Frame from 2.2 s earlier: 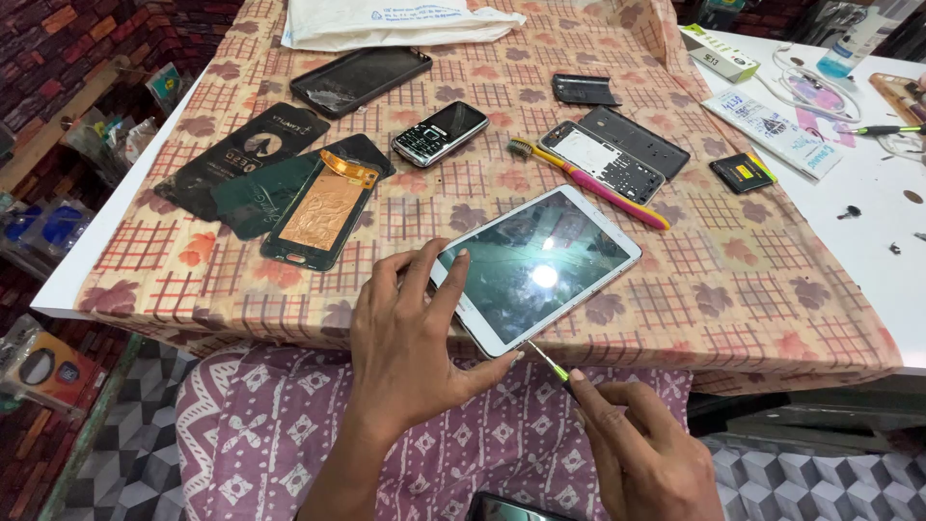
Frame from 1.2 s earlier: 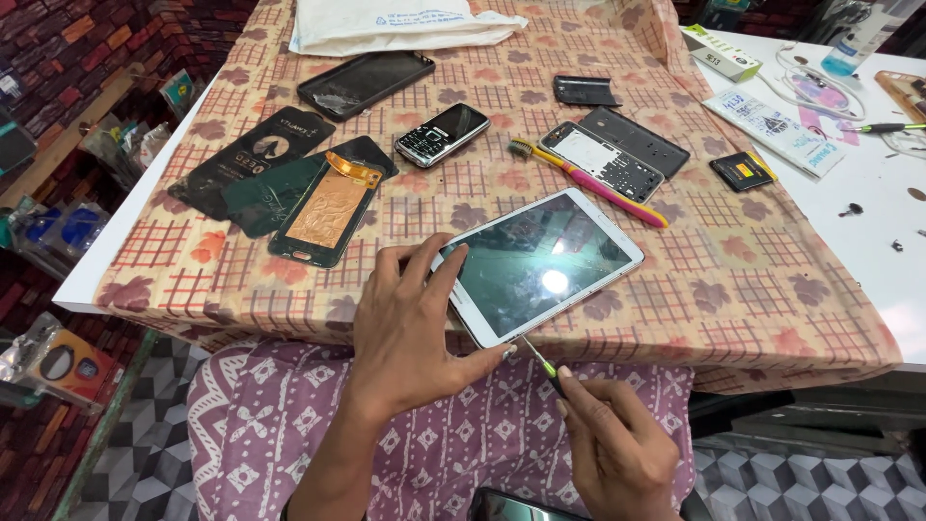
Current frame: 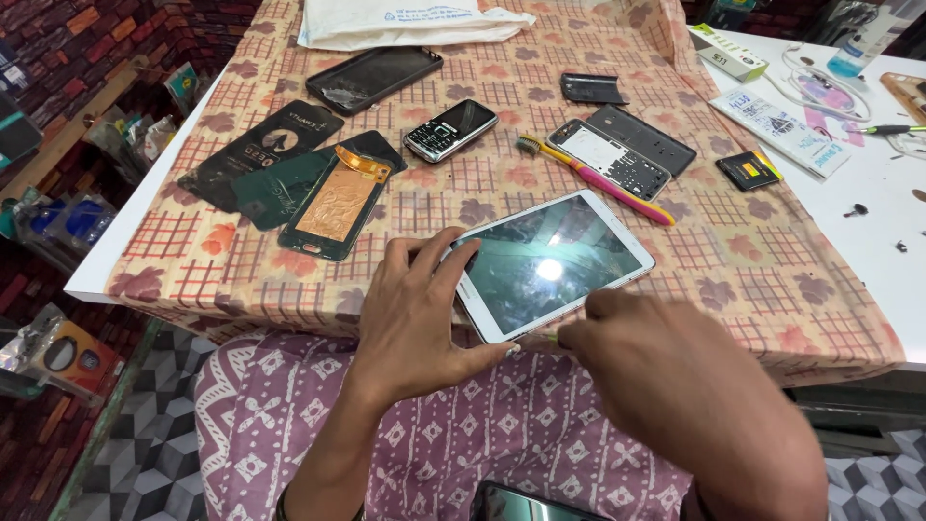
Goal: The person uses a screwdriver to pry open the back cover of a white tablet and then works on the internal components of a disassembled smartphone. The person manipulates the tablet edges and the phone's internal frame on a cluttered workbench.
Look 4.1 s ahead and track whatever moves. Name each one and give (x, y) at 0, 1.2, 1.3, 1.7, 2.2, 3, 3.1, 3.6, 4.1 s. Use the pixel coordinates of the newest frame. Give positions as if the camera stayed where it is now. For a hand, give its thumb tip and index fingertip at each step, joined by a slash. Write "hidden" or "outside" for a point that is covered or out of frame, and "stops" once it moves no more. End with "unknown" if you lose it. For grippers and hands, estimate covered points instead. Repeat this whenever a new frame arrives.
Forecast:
white tablet: (547, 266) (550, 267) (552, 267) (555, 273) (545, 256) (553, 275) (554, 276) (549, 264) (564, 236)
green and black screwdriver: (561, 342) (551, 382) (547, 382) (553, 356) (582, 362) (602, 349) (639, 337) (665, 304) (696, 322)
left hand: (502, 354)/(464, 243) (496, 351)/(462, 234) (497, 350)/(463, 233) (503, 358)/(467, 236) (530, 364)/(459, 244) (487, 368)/(455, 231) (482, 360)/(453, 228) (494, 323)/(440, 223) (493, 285)/(438, 148)
right hand: (610, 342)/(569, 339) (555, 394)/(561, 374) (549, 397)/(556, 374) (570, 381)/(560, 351) (590, 373)/(601, 353) (613, 367)/(621, 342) (643, 349)/(657, 328) (670, 318)/(680, 308) (698, 324)/(688, 315)

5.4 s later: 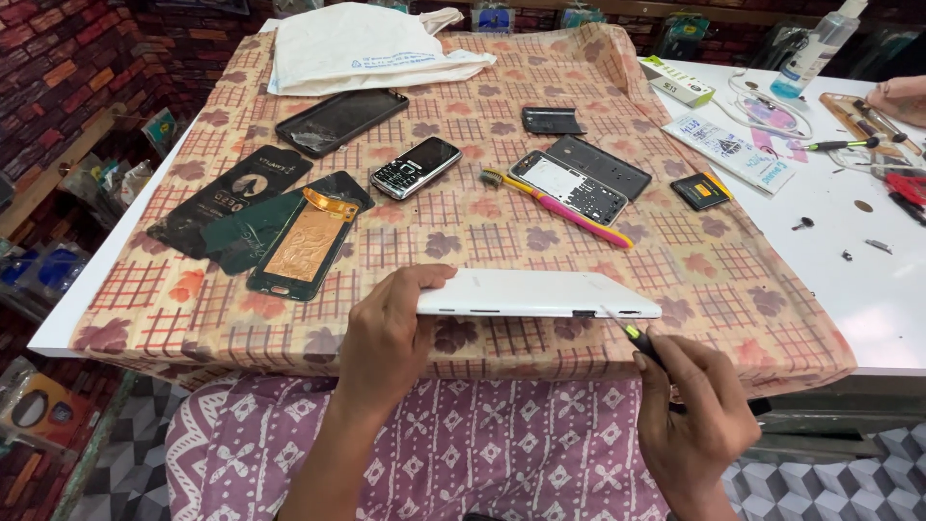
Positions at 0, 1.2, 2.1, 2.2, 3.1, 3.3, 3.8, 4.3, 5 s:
white tablet: (532, 292) (507, 305) (506, 301) (508, 300) (510, 289) stops
green and black screwdriver: (642, 343) (606, 376) (586, 380) (586, 377) (609, 366) (607, 361) (605, 352) (619, 329) (599, 343)
left hand: (432, 299)/(432, 279) (475, 389)/(445, 309) (443, 371)/(442, 281) (443, 367)/(441, 278) (448, 335)/(439, 272) (450, 336)/(441, 275) (450, 336)/(442, 275) (446, 326)/(441, 272) (445, 319)/(440, 271)
right hand: (647, 350)/(661, 336) (613, 397)/(624, 375) (602, 393)/(594, 377) (602, 393)/(592, 374) (619, 387)/(628, 370) (617, 385)/(626, 364) (617, 374)/(622, 352) (638, 357)/(636, 337) (613, 362)/(621, 344)

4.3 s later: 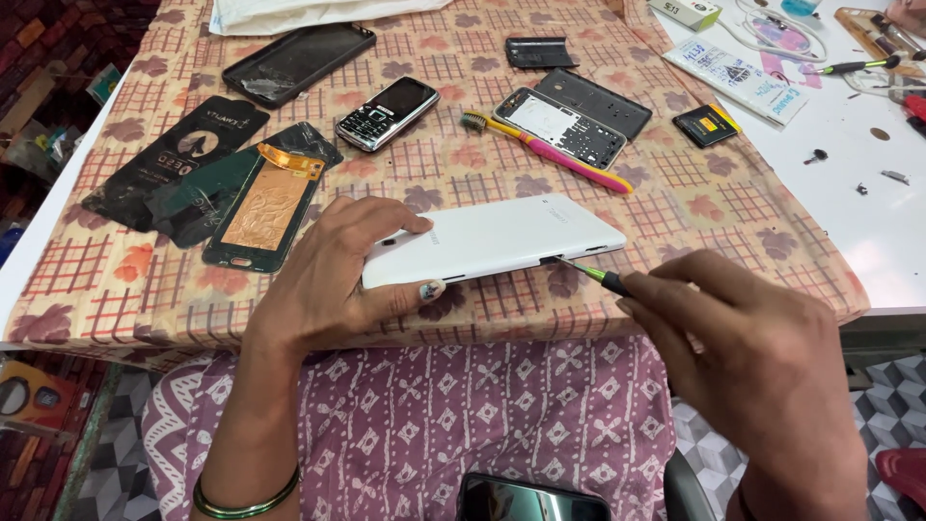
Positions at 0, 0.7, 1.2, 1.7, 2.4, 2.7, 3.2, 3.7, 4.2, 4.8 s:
green and black screwdriver: (613, 282) (592, 299) (589, 310) (579, 306) (573, 317) (570, 320) (561, 319) (575, 310) (596, 272) (576, 292)
left hand: (419, 289)/(415, 228) (415, 282)/(413, 228) (418, 286)/(415, 230) (419, 293)/(414, 230) (419, 305)/(412, 230) (418, 305)/(412, 234) (425, 307)/(413, 229) (417, 295)/(414, 232) (411, 297)/(411, 230) (405, 298)/(408, 229)
right hand: (635, 312)/(633, 290) (607, 318)/(616, 298) (602, 330)/(610, 309) (594, 327)/(596, 303) (585, 329)/(589, 309) (579, 330)/(586, 313) (565, 327)/(578, 311) (589, 326)/(590, 307) (628, 289)/(611, 273) (596, 315)/(582, 291)

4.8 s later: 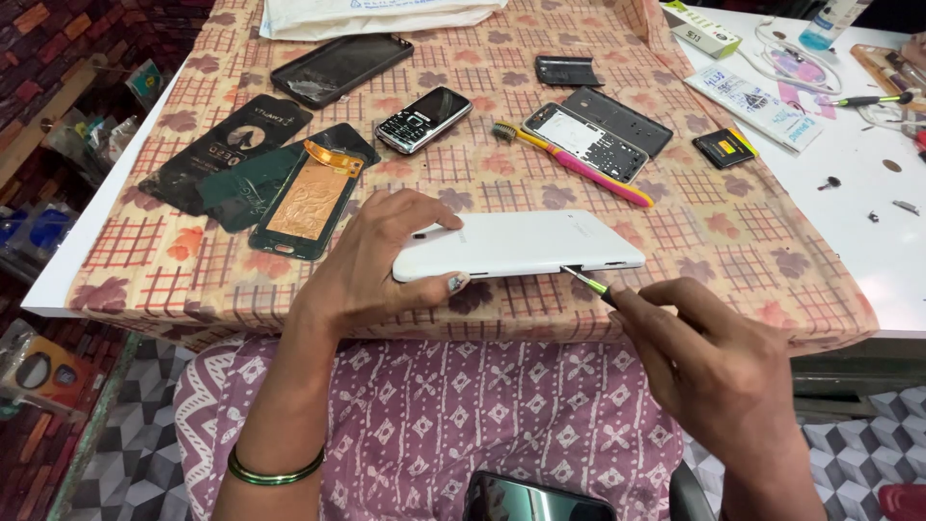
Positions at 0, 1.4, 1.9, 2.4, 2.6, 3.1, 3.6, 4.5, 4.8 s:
green and black screwdriver: (609, 295) (586, 315) (604, 320) (602, 322) (604, 326) (571, 334) (532, 321) (513, 322) (508, 328)
left hand: (450, 290)/(447, 229) (451, 289)/(449, 237) (457, 278)/(447, 235) (456, 279)/(448, 235) (455, 281)/(447, 234) (459, 296)/(453, 232) (471, 305)/(454, 225) (463, 293)/(452, 228) (464, 295)/(449, 232)
right hand: (627, 318)/(616, 294) (593, 332)/(603, 314) (611, 339)/(620, 318) (609, 342)/(617, 317) (612, 342)/(619, 319) (574, 347)/(581, 327) (547, 344)/(544, 314) (523, 342)/(523, 316) (515, 343)/(521, 318)

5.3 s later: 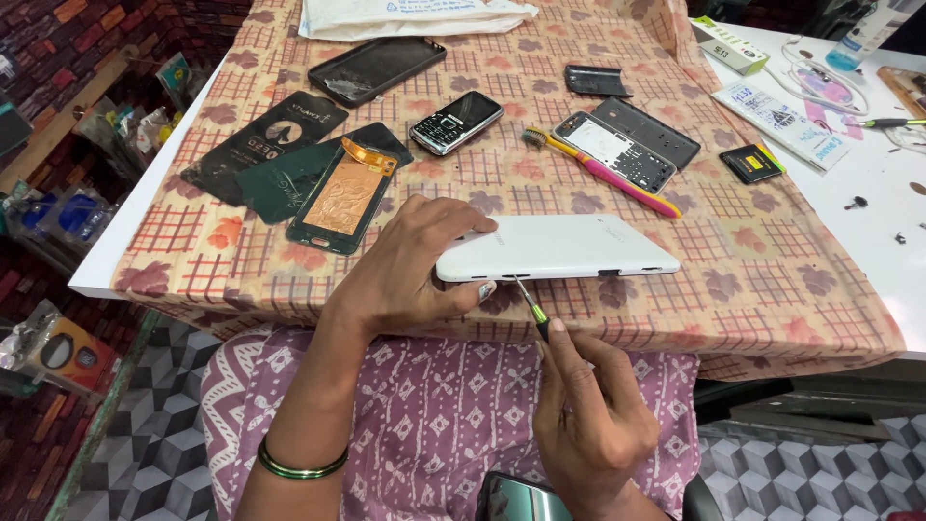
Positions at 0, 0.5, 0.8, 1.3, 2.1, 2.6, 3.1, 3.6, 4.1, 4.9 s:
green and black screwdriver: (544, 326) (544, 324) (547, 329) (551, 328) (550, 328) (590, 346) (564, 333) (560, 337) (550, 334) (556, 327)
left hand: (478, 298)/(480, 226) (478, 289)/(484, 225) (478, 291)/(482, 226) (485, 291)/(485, 223) (488, 287)/(487, 219) (485, 287)/(488, 224) (486, 287)/(489, 223) (500, 305)/(501, 219) (498, 313)/(500, 218) (501, 319)/(493, 223)
right hand: (549, 345)/(560, 319) (551, 342)/(560, 319) (552, 354)/(563, 324) (553, 350)/(559, 317) (553, 350)/(562, 319) (595, 365)/(603, 335) (574, 356)/(580, 327) (567, 357)/(573, 328) (561, 356)/(566, 326) (568, 349)/(569, 315)

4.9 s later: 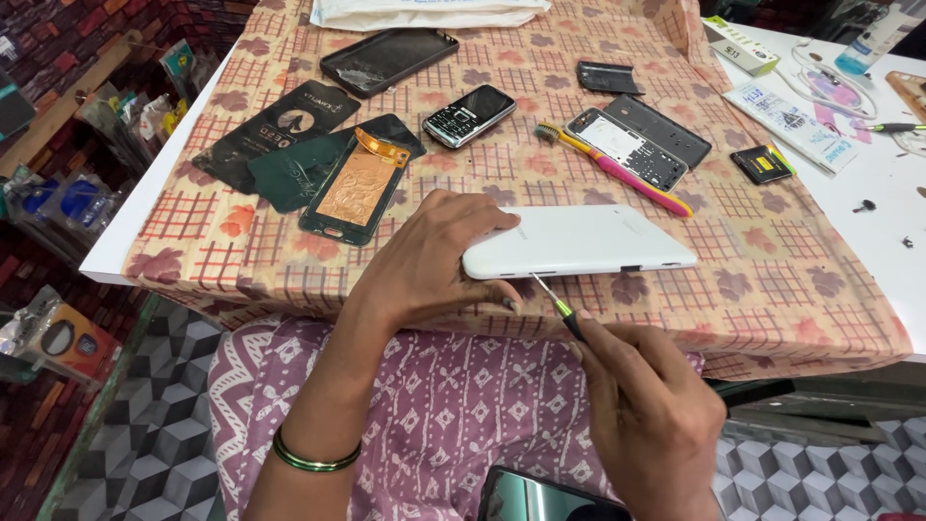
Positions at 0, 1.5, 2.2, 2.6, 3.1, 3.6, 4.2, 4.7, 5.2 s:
green and black screwdriver: (573, 323) (560, 328) (558, 323) (567, 335) (561, 328) (559, 325) (556, 323) (556, 322) (557, 297)
left hand: (514, 315)/(506, 219) (499, 294)/(507, 214) (504, 286)/(506, 211) (504, 276)/(504, 209) (502, 279)/(504, 211) (506, 278)/(504, 214) (503, 284)/(510, 210) (508, 298)/(506, 216) (509, 290)/(504, 213)
right hand: (584, 345)/(587, 311) (569, 349)/(577, 326) (567, 345)/(575, 320) (569, 359)/(583, 332) (568, 354)/(577, 326) (567, 353)/(573, 321) (565, 342)/(571, 324) (577, 357)/(566, 324) (614, 315)/(595, 314)

